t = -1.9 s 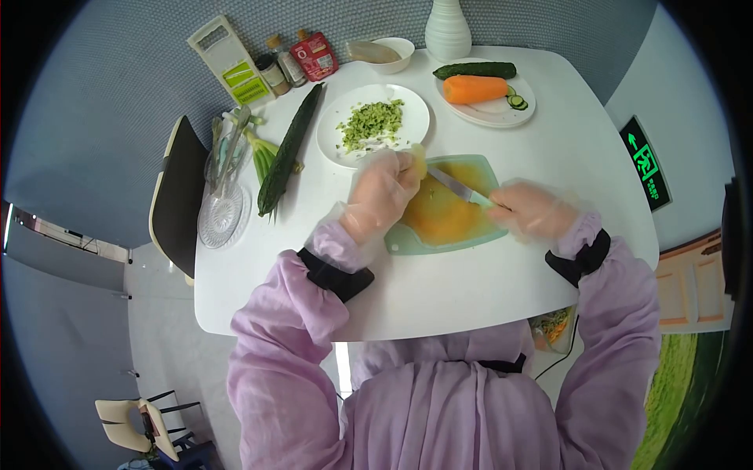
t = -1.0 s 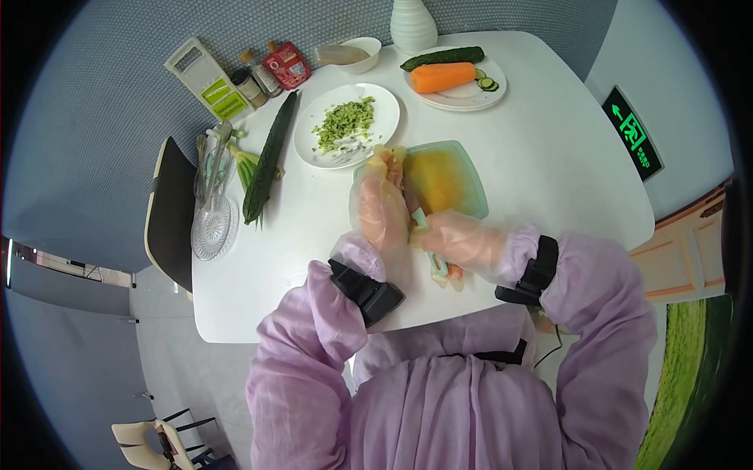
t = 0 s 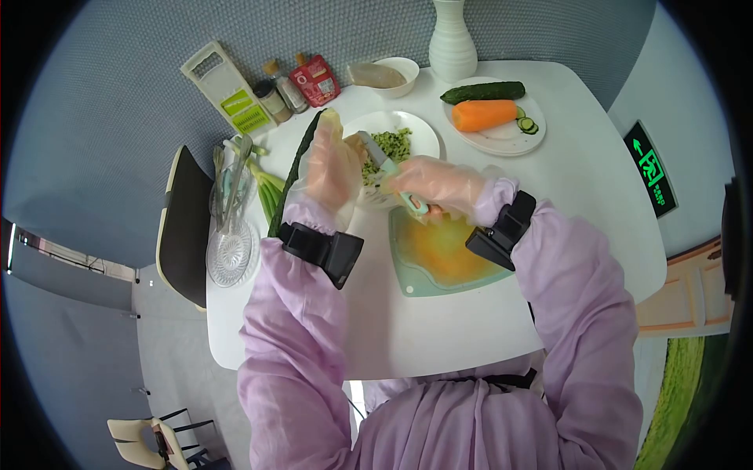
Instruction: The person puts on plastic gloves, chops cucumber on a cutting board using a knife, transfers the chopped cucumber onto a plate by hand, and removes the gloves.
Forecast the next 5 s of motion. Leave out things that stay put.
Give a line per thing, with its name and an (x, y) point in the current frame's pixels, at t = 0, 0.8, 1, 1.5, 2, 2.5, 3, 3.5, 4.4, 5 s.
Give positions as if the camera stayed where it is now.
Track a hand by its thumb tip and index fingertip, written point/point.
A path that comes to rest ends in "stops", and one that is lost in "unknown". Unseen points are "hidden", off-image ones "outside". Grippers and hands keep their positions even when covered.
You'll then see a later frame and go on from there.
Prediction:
knife with mint green handle: (388, 166) (401, 159) (386, 164) (399, 166) (417, 171) (435, 167) (471, 239) (472, 234) (468, 244) (468, 246)
left hand: (333, 121)/(345, 120) (320, 112)/(345, 124) (319, 115)/(340, 119) (328, 106)/(349, 111) (378, 167)/(401, 144) (367, 140)/(361, 144) (392, 176)/(373, 182) (390, 246)/(387, 232) (394, 237)/(381, 230) (404, 228)/(395, 223)
right hand: (387, 187)/(398, 198) (399, 174)/(408, 187) (387, 178)/(392, 186) (403, 183)/(412, 197) (439, 206)/(415, 163) (440, 184)/(454, 199) (491, 250)/(512, 254) (489, 248)/(506, 253) (484, 262)/(503, 264) (482, 263)/(503, 264)

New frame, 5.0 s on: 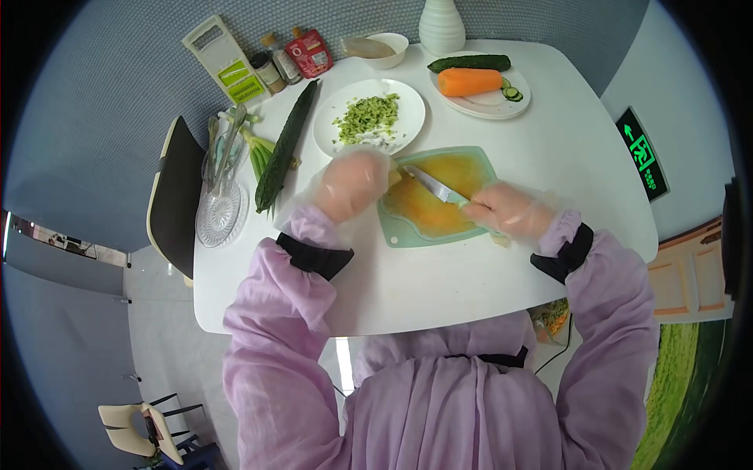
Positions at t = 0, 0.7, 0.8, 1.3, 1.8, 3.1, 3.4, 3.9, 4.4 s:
knife with mint green handle: (452, 197) (451, 200) (448, 202) (439, 211) (407, 142) (462, 192) stops
left hand: (388, 179)/(380, 174) (403, 178)/(396, 181) (402, 183)/(398, 183) (400, 187)/(396, 187) (369, 130)/(366, 125) (349, 112)/(337, 116) (332, 120)/(329, 121) (338, 129)/(337, 126) (345, 117)/(337, 116)
right hand: (466, 211)/(488, 216) (464, 214)/(484, 221) (461, 217)/(481, 227) (444, 227)/(464, 246) (416, 150)/(426, 174) (485, 204)/(504, 199) (477, 155)/(494, 160) (374, 105)/(374, 104) (385, 97)/(381, 94)

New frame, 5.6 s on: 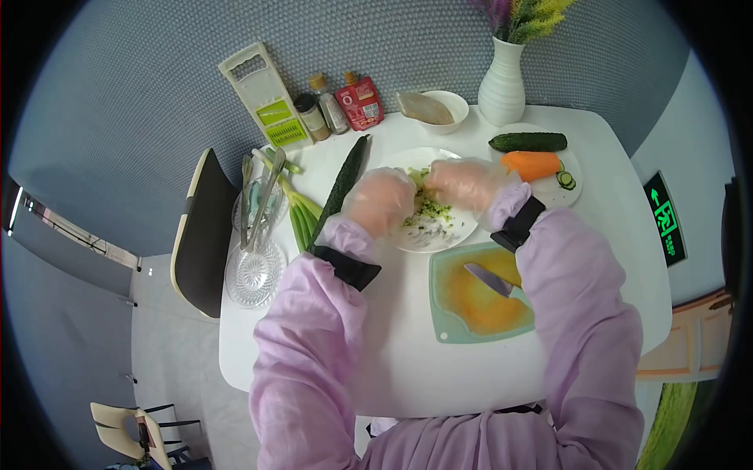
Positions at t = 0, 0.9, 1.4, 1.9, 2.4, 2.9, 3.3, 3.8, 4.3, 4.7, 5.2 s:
left hand: (402, 199)/(396, 197) (394, 209)/(387, 207) (407, 192)/(399, 191) (421, 221)/(399, 211) (386, 182)/(381, 186) (396, 213)/(400, 207) (390, 209)/(396, 195) (381, 210)/(381, 211) (383, 206)/(389, 198) (401, 213)/(401, 208) (397, 187)/(390, 191)
right hand: (437, 192)/(431, 186) (436, 206)/(438, 201) (462, 184)/(461, 180) (460, 206)/(454, 201) (449, 200)/(447, 192) (447, 202)/(453, 194) (447, 180)/(446, 173) (441, 185)/(456, 197) (455, 181)/(457, 183) (475, 210)/(468, 201) (466, 186)/(464, 182)

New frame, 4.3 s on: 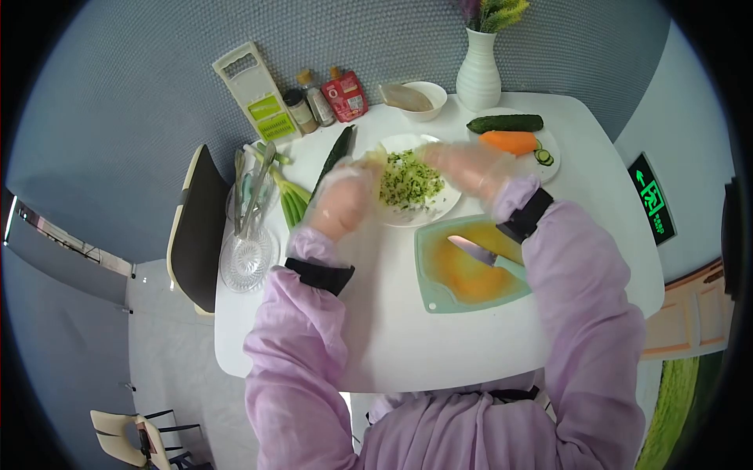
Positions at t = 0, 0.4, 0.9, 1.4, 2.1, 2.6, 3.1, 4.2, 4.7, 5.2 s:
pile of chopped cucumber: (409, 180) (413, 181) (413, 183) (419, 191) (407, 189) (407, 189) (407, 189) (407, 189) (426, 188) (423, 188)
left hand: (368, 184)/(373, 177) (385, 191)/(385, 187) (380, 166)/(374, 170) (405, 172)/(395, 172) (367, 144)/(392, 138) (372, 134)/(390, 143) (369, 127)/(387, 150) (368, 135)/(378, 149) (409, 186)/(414, 172) (398, 185)/(397, 177)
right hand: (433, 156)/(436, 160) (454, 184)/(448, 177) (445, 163)/(443, 159) (433, 159)/(422, 166) (415, 168)/(402, 154) (418, 172)/(424, 169) (421, 188)/(416, 182) (422, 168)/(417, 153) (440, 172)/(426, 167) (453, 181)/(439, 171)

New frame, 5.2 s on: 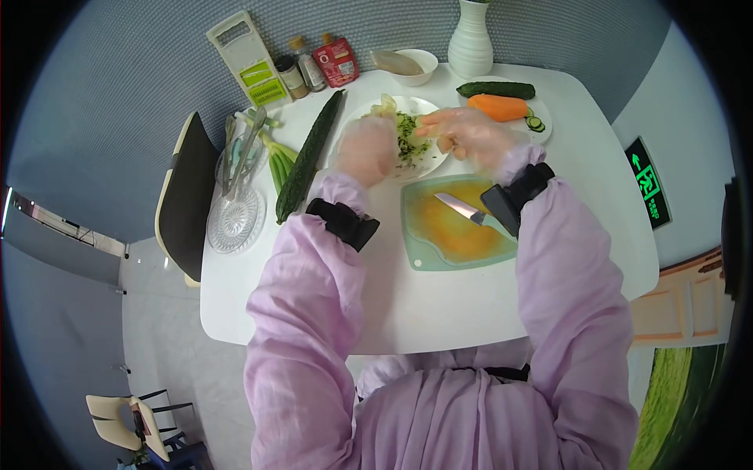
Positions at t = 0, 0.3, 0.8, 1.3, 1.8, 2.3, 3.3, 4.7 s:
left hand: (385, 141)/(384, 134) (389, 126)/(383, 122) (429, 149)/(428, 134) (443, 245)/(447, 237) (460, 245)/(463, 223) (422, 235)/(428, 230) (427, 226)/(421, 215) (423, 206)/(416, 197)
right hand: (439, 132)/(426, 125) (427, 130)/(427, 129) (470, 134)/(461, 141) (483, 247)/(461, 236) (487, 238)/(464, 220) (481, 262)/(453, 237) (515, 216)/(487, 194) (458, 227)/(446, 206)

